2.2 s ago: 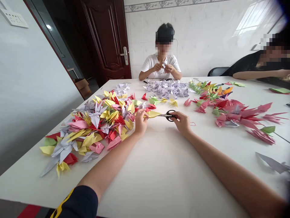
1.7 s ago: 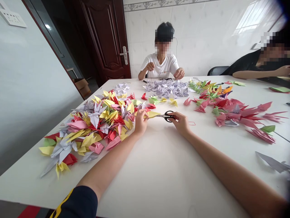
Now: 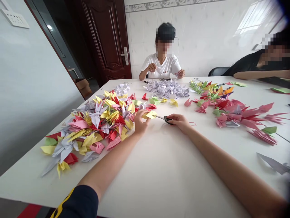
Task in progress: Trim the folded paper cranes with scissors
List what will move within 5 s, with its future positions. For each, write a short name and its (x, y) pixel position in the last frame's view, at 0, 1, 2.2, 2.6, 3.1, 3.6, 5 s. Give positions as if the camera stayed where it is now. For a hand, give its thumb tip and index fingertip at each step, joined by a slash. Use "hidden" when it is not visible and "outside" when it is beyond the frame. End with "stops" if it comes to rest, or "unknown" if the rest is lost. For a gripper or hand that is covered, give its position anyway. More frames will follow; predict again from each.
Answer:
left hand: (149, 117)/(150, 113) (152, 117)/(153, 113) (156, 117)/(155, 112) (155, 116)/(154, 111) (157, 118)/(156, 112) (153, 116)/(154, 110) (147, 115)/(149, 110)

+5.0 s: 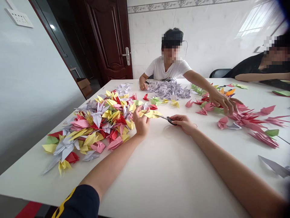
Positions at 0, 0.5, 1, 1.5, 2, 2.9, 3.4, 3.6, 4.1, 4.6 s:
left hand: (148, 115)/(150, 111) (152, 115)/(151, 114) (152, 113)/(149, 114) (147, 110)/(147, 117) (142, 108)/(143, 116) unknown

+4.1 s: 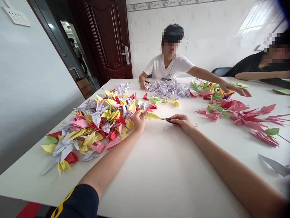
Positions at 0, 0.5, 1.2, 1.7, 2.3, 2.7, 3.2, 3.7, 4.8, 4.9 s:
yellow paper crane: (151, 116) (153, 114) (149, 115) (145, 114) (141, 113) (140, 113) (141, 112) stops
black-handled scissors: (166, 119) (167, 119) (163, 119) (161, 119) (161, 119) (160, 119) stops
left hand: (147, 111)/(144, 118) (149, 112)/(149, 115) (146, 110)/(147, 113) (143, 111)/(141, 111) (141, 110)/(139, 111) (141, 110)/(138, 110) (141, 109)/(140, 110) stops
right hand: (170, 121)/(169, 119) (170, 120)/(170, 118) (167, 120)/(166, 119) (167, 121)/(166, 120) (166, 122)/(165, 121) (165, 123)/(164, 123) (165, 123)/(163, 123) stops

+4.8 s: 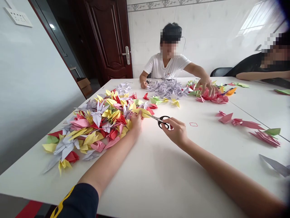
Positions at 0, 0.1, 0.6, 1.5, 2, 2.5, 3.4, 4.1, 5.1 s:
yellow paper crane: (144, 113) (144, 113) (146, 114) (145, 113) (152, 108) (169, 118) (165, 113) (162, 121) (161, 125)
black-handled scissors: (158, 119) (158, 119) (158, 119) (158, 119) (161, 116) (166, 115) (174, 113) (174, 109) (172, 112)
left hand: (142, 109)/(141, 111) (142, 110)/(141, 111) (144, 110)/(142, 112) (143, 109)/(141, 111) (152, 111)/(152, 107) (168, 126)/(177, 123) (161, 119)/(165, 121) (154, 127)/(157, 130) (158, 125)/(160, 123)
right hand: (164, 123)/(162, 123) (164, 123)/(162, 123) (163, 123)/(161, 124) (164, 123)/(161, 123) (167, 120)/(169, 117) (169, 121)/(166, 117) (167, 120)/(169, 118) (164, 121)/(170, 115) (162, 123)/(168, 118)

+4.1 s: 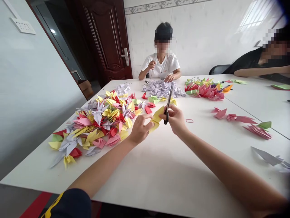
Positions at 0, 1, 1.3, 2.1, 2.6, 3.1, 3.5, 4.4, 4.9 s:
yellow paper crane: (157, 117) (157, 122) (157, 121) (158, 123) (157, 123) (151, 117) (145, 113) (149, 113) (153, 116)
black-handled scissors: (168, 106) (167, 109) (166, 109) (167, 108) (167, 108) (169, 111) (171, 119) (163, 121) (164, 123)
left hand: (150, 123)/(153, 126) (154, 122)/(156, 119) (154, 122)/(158, 121) (160, 126)/(159, 122) (160, 126)/(161, 123) (152, 122)/(152, 113) (142, 118)/(140, 106) (150, 118)/(148, 107) (155, 123)/(153, 108)
right hand: (159, 117)/(164, 112) (157, 119)/(163, 115) (158, 119)/(163, 114) (158, 118)/(163, 114) (158, 117)/(163, 113) (164, 115)/(171, 111) (176, 121)/(178, 120) (166, 124)/(164, 121) (165, 125)/(166, 122)

